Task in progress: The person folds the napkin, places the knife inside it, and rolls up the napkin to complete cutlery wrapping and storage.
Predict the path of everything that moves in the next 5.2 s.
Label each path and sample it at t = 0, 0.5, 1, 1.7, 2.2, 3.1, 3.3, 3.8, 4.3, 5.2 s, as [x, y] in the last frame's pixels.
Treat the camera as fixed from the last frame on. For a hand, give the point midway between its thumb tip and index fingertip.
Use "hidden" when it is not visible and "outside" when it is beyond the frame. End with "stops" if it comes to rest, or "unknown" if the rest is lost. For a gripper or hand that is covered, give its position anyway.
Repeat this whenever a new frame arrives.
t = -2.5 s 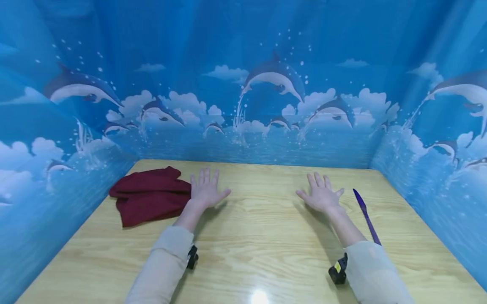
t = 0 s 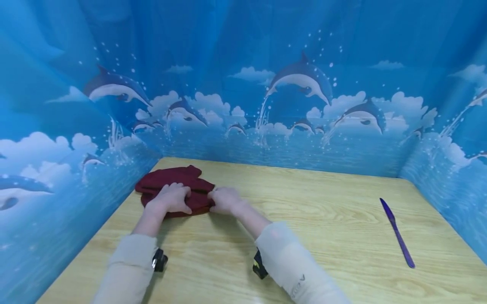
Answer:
dark red cloth napkin: [178, 191] [180, 191] [184, 193] [208, 187] [244, 172] [263, 183] [268, 185] [272, 191] [274, 192] [295, 187]
left hand: [190, 205] [186, 195] [191, 175] [189, 181] [204, 161] [249, 155] [257, 158] [268, 174] [267, 169] [243, 172]
right hand: [210, 208] [218, 208] [211, 200] [232, 154] [268, 135] [270, 164] [259, 175] [276, 175] [289, 176] [333, 159]

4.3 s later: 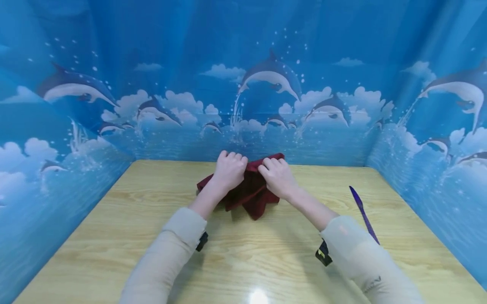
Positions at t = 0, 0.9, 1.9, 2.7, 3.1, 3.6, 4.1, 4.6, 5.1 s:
dark red cloth napkin: [248, 187] [268, 181] [251, 169] [249, 188] [252, 205] [253, 206] [249, 204] [247, 205] [248, 190]
left hand: [242, 166] [219, 170] [185, 122] [176, 169] [180, 208] [180, 224] [174, 213] [180, 190] [186, 151]
right hand: [264, 171] [303, 152] [333, 136] [316, 172] [313, 226] [313, 234] [321, 219] [319, 204] [322, 157]

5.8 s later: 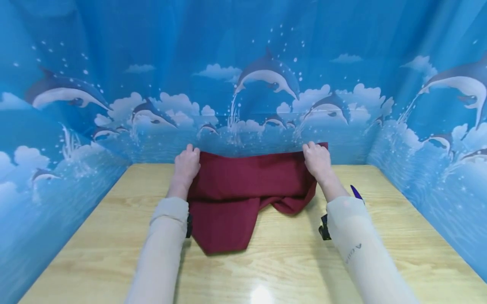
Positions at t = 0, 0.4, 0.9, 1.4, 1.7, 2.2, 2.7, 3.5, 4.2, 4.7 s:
dark red cloth napkin: [243, 193] [244, 189] [243, 197] [242, 198] [242, 198] [246, 193] [249, 188] [254, 192] [254, 190] [250, 189]
left hand: [195, 157] [199, 156] [214, 175] [248, 213] [252, 227] [233, 213] [206, 195] [217, 217] [212, 211] [237, 213]
right hand: [307, 154] [306, 153] [297, 177] [289, 202] [292, 206] [307, 189] [327, 178] [301, 197] [298, 204] [298, 192]

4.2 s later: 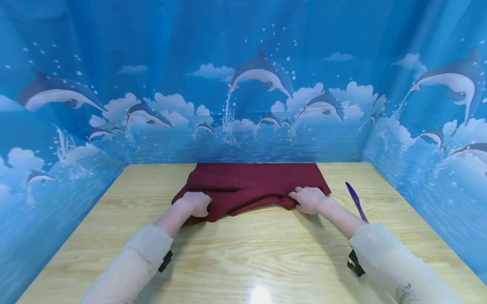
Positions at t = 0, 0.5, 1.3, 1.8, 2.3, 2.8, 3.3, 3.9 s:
left hand: [208, 211] [232, 212] [247, 217] [254, 216] [254, 192] [221, 205] [183, 197] [169, 174]
right hand: [293, 202] [293, 190] [301, 176] [301, 183] [263, 197] [277, 190] [291, 184] [314, 170]

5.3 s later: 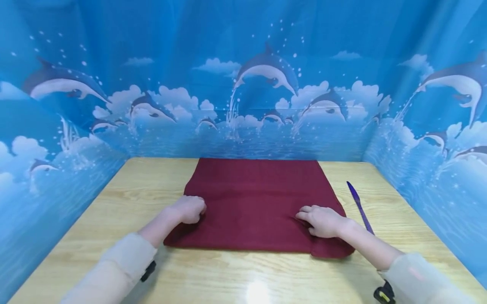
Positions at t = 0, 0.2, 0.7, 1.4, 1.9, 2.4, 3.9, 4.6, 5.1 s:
dark red cloth napkin: [258, 204] [258, 205] [257, 204] [256, 205] [255, 205] [256, 209] [257, 228] [255, 227] [249, 227]
left hand: [196, 216] [195, 215] [191, 211] [188, 213] [186, 215] [177, 227] [210, 237] [234, 227] [230, 230]
right hand: [302, 224] [302, 223] [315, 212] [306, 216] [315, 224] [328, 224] [360, 273] [336, 235] [308, 201]

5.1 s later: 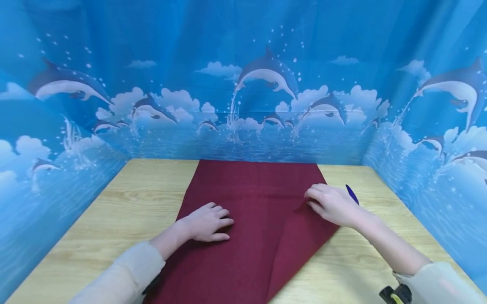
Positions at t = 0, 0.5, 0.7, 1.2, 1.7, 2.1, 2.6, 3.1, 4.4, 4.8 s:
dark red cloth napkin: [248, 228] [243, 225] [238, 222] [233, 220] [230, 219] [227, 219] [227, 216] [223, 206] [230, 197] [229, 199]
left hand: [230, 231] [231, 218] [230, 204] [230, 184] [229, 176] [230, 177] [220, 173] [206, 153] [204, 165] [205, 167]
right hand: [307, 203] [270, 189] [255, 186] [239, 179] [235, 176] [248, 198] [250, 206] [237, 224] [238, 221] [244, 216]

